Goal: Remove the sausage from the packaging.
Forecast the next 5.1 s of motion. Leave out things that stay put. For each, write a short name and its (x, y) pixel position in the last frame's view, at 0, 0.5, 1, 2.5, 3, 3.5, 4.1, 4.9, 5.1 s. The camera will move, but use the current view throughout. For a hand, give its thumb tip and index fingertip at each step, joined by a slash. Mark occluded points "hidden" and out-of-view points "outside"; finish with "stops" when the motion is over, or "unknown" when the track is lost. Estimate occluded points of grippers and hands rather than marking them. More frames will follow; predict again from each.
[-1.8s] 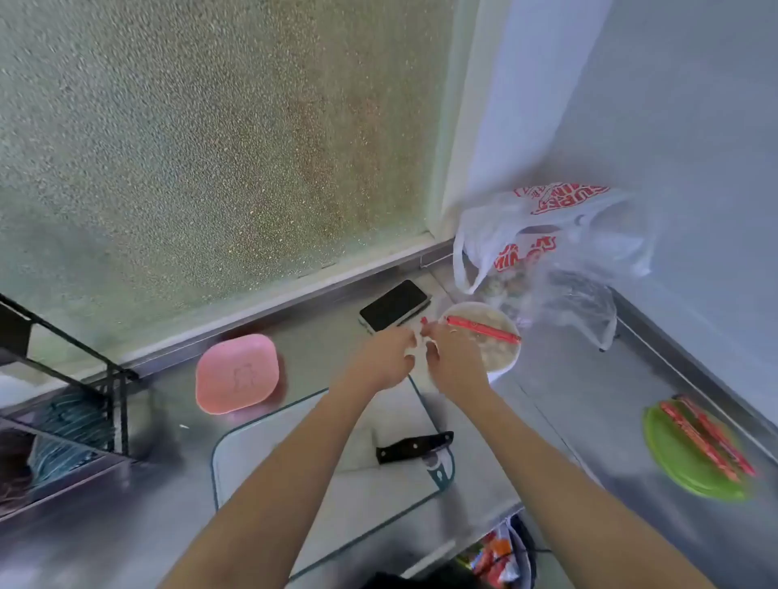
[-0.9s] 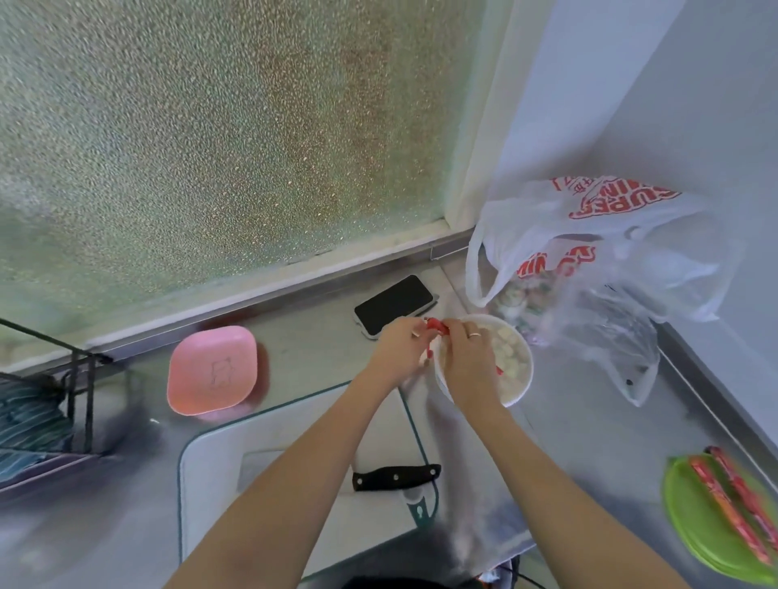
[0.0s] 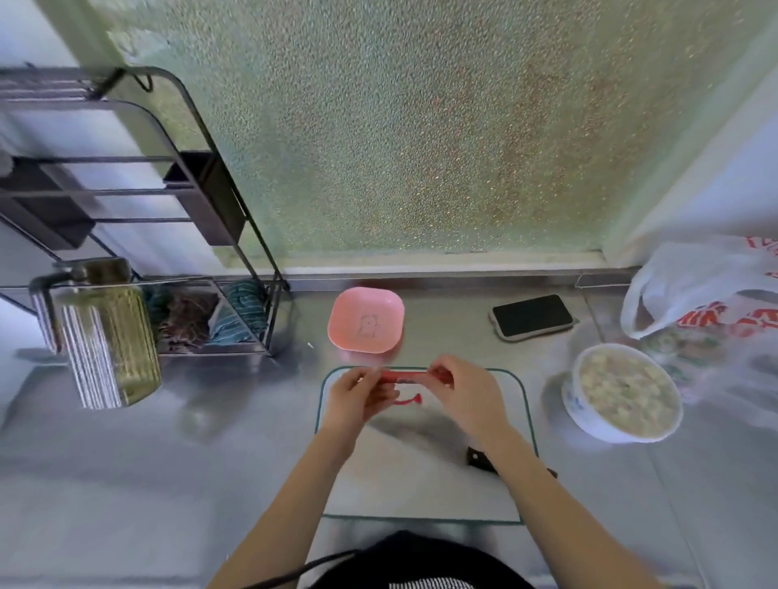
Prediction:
pink sausage: (405, 376) (414, 401) (415, 384) (399, 402) (418, 413) (418, 413) (423, 407) (415, 405) (416, 397)
red plastic sausage wrapper: (402, 376) (413, 403) (415, 384) (399, 404) (418, 416) (418, 416) (424, 411) (414, 413) (414, 404)
black-handled kitchen knife: (467, 454) (467, 454) (467, 454) (498, 421) (498, 439) stops
left hand: (377, 371)/(388, 379) (418, 388)/(426, 390) (411, 375)/(424, 378) (393, 385)/(402, 375) (416, 396)/(420, 392) (417, 399)/(426, 393) (426, 395)/(425, 389) (423, 391)/(414, 388) (428, 388)/(416, 382)
right hand: (417, 373)/(430, 372) (428, 361)/(433, 358) (431, 349)/(429, 347) (505, 455)/(506, 424) (422, 374)/(415, 362) (425, 373)/(423, 361) (426, 363)/(438, 364) (423, 367)/(426, 371) (420, 365)/(433, 374)

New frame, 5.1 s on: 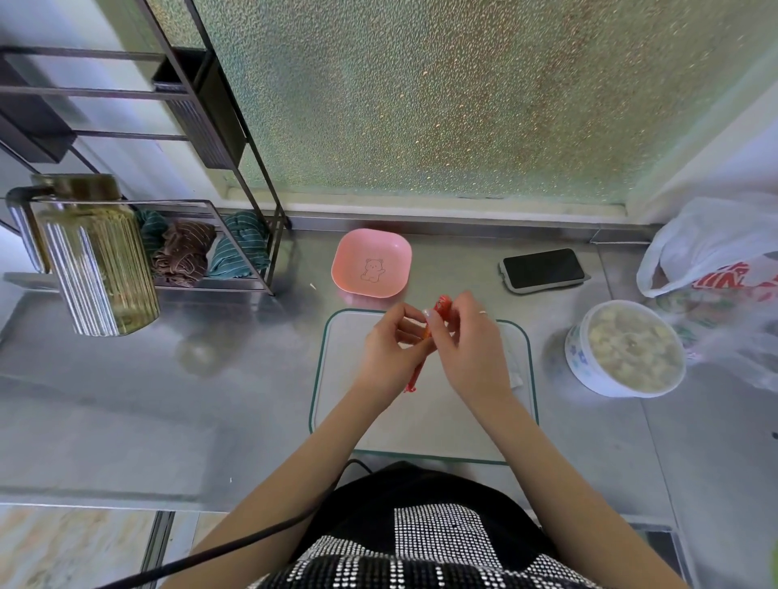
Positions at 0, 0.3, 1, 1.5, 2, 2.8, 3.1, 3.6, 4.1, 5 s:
pink sausage: (428, 340) (425, 343) (414, 364) (438, 329) (419, 351) (462, 327) (427, 343) (435, 326) (432, 320) (455, 347)
red plastic sausage wrapper: (425, 346) (422, 350) (410, 372) (438, 329) (410, 371) (425, 348) (404, 361) (391, 369) (391, 368) (335, 348)
left hand: (438, 333)/(427, 326) (438, 337)/(443, 319) (429, 345)/(434, 334) (436, 339)/(430, 337) (422, 346)/(428, 338) (424, 341)/(416, 374) (410, 358)/(424, 375) (398, 360)/(413, 365) (412, 349)/(422, 360) (363, 326)/(369, 337)
right hand: (432, 309)/(445, 319) (452, 305)/(452, 327) (436, 334)/(438, 335) (430, 326)/(438, 331) (438, 348)/(434, 341) (436, 340)/(438, 350) (401, 377)/(412, 389) (385, 382)/(393, 395) (424, 340)/(430, 319) (455, 348)/(468, 358)

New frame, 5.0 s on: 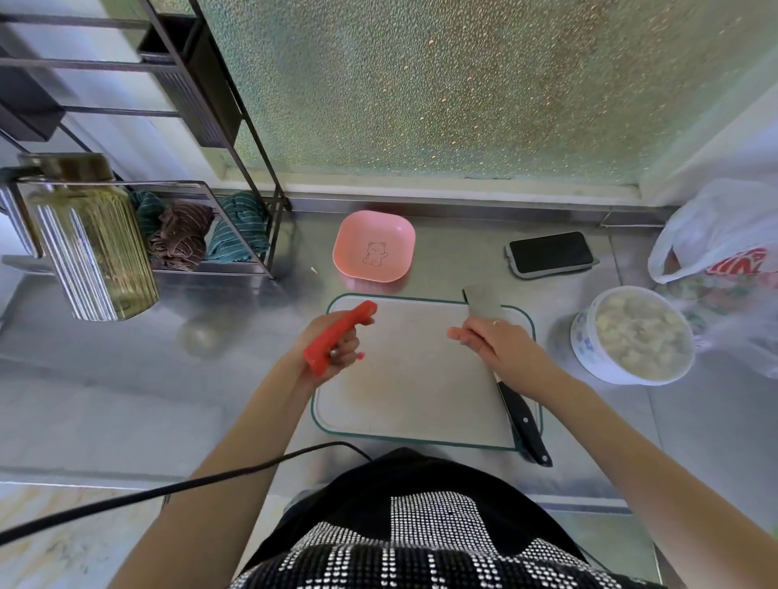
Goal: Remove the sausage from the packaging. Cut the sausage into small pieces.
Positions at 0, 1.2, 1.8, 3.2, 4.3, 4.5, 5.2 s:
pink sausage: (458, 334) (436, 381) (436, 381) (436, 381) (437, 361) (446, 361) (464, 355)
red plastic sausage wrapper: (337, 334) (506, 364) (638, 571) (545, 528) hidden hidden hidden
black-handled kitchen knife: (508, 391) (508, 391) (508, 391) (508, 391) (498, 343) (508, 344) (485, 350)
left hand: (365, 312)/(371, 323) (478, 368)/(485, 353) (528, 425)/(532, 416) (455, 360)/(424, 355) (415, 365)/(424, 351) (430, 362)/(430, 360) (425, 375)/(454, 357)
right hand: (458, 335)/(472, 346) (551, 356)/(559, 335) (658, 583)/(676, 584) (660, 508)/(679, 510) (504, 393)/(510, 363) (509, 375)/(520, 352) (491, 374)/(498, 353)

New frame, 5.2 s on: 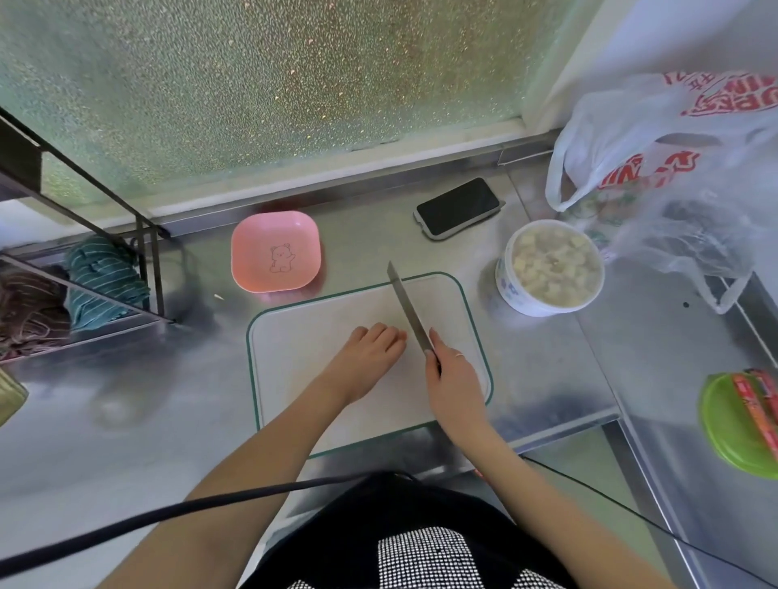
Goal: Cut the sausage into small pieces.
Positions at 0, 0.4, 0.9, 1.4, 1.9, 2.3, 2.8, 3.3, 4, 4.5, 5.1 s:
black-handled kitchen knife: (418, 328) (405, 322) (399, 326) (398, 327) (399, 322) (399, 325) (407, 325) (393, 330) (403, 326) (388, 330) (409, 328)
left hand: (369, 369)/(393, 341) (375, 361)/(396, 335) (373, 361)/(396, 335) (386, 353)/(402, 333) (389, 346)/(401, 332) (391, 346)/(401, 333) (376, 358)/(395, 333) (377, 360)/(396, 331) (374, 357)/(385, 338) (371, 361)/(387, 338) (369, 354)/(377, 342)
right hand: (430, 350)/(433, 326) (421, 350)/(425, 322) (413, 360)/(414, 329) (412, 368)/(416, 346) (412, 376)/(419, 354) (413, 385)/(421, 353) (420, 375)/(427, 354) (409, 387)/(417, 356) (415, 382)/(424, 355) (405, 388)/(413, 365) (420, 390)/(426, 357)

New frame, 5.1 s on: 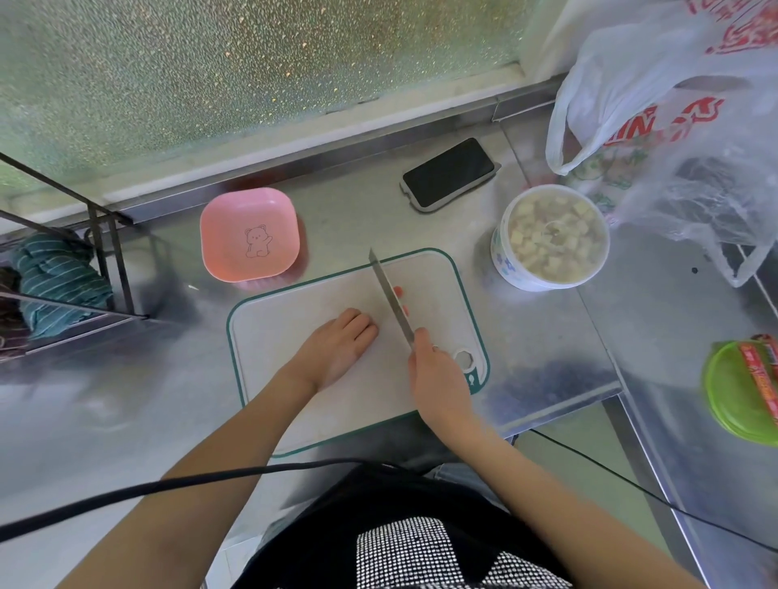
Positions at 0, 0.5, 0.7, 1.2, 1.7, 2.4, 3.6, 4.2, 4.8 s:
pink sausage: (376, 323) (373, 323) (371, 325) (367, 326) (364, 328) (360, 330) (354, 332) (351, 335) (349, 337)
black-handled kitchen knife: (399, 312) (370, 316) (368, 318) (378, 317) (367, 322) (356, 325) (354, 332) (373, 326) (349, 337)
left hand: (358, 340)/(366, 327) (355, 350)/(366, 327) (353, 351)/(365, 325) (353, 346)/(359, 333) (345, 349)/(354, 331) (345, 353)/(359, 328) (337, 356)/(347, 331) (333, 357)/(342, 337) (324, 368)/(337, 340)
right hand: (413, 376)/(418, 341) (390, 361)/(394, 341) (388, 374)/(394, 348) (399, 369)/(402, 344) (387, 357)/(390, 339) (386, 378)/(387, 350) (383, 389)/(385, 365) (399, 380)/(397, 354) (374, 374)/(375, 355)

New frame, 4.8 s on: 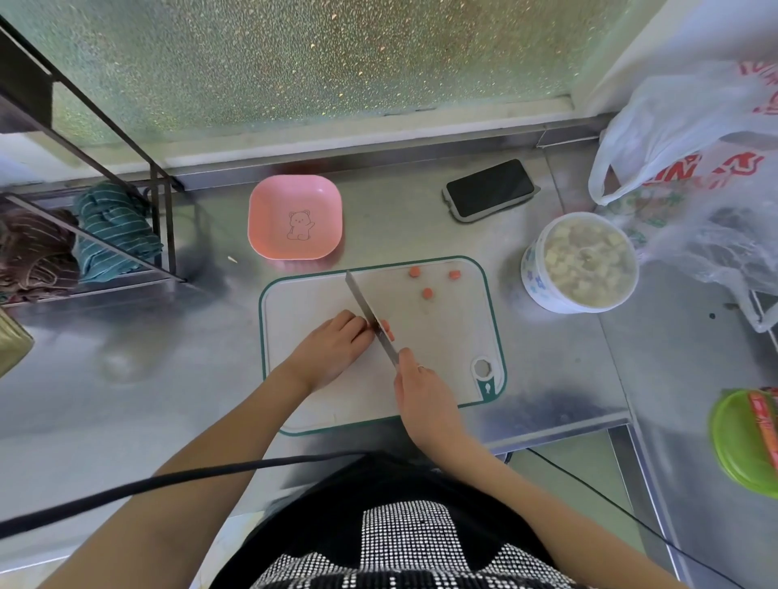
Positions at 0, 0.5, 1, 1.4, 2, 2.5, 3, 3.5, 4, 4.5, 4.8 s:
pink sausage: (374, 329) (372, 328) (366, 328) (362, 328) (358, 331) (356, 333) (355, 334) (351, 336) (347, 338) stops
black-handled kitchen knife: (378, 328) (374, 327) (374, 331) (367, 334) (381, 332) (360, 335) (358, 337) (376, 332) (358, 334) (354, 337) (353, 339)
left hand: (346, 355)/(363, 330) (350, 356)/(367, 330) (340, 356)/(357, 328) (338, 357)/(353, 332) (335, 357)/(349, 336) (329, 359)/(346, 336) (331, 364)/(346, 341) (329, 359)/(342, 338) (340, 344)/(334, 343) (332, 357)/(333, 345) (332, 356)/(331, 345)
right hand: (399, 366)/(401, 349) (396, 368)/(396, 350) (398, 373)/(400, 356) (391, 375)/(392, 359) (402, 371)/(404, 347) (384, 373)/(385, 357) (380, 375)/(382, 353) (394, 372)/(404, 344) (378, 373)/(382, 359) stops

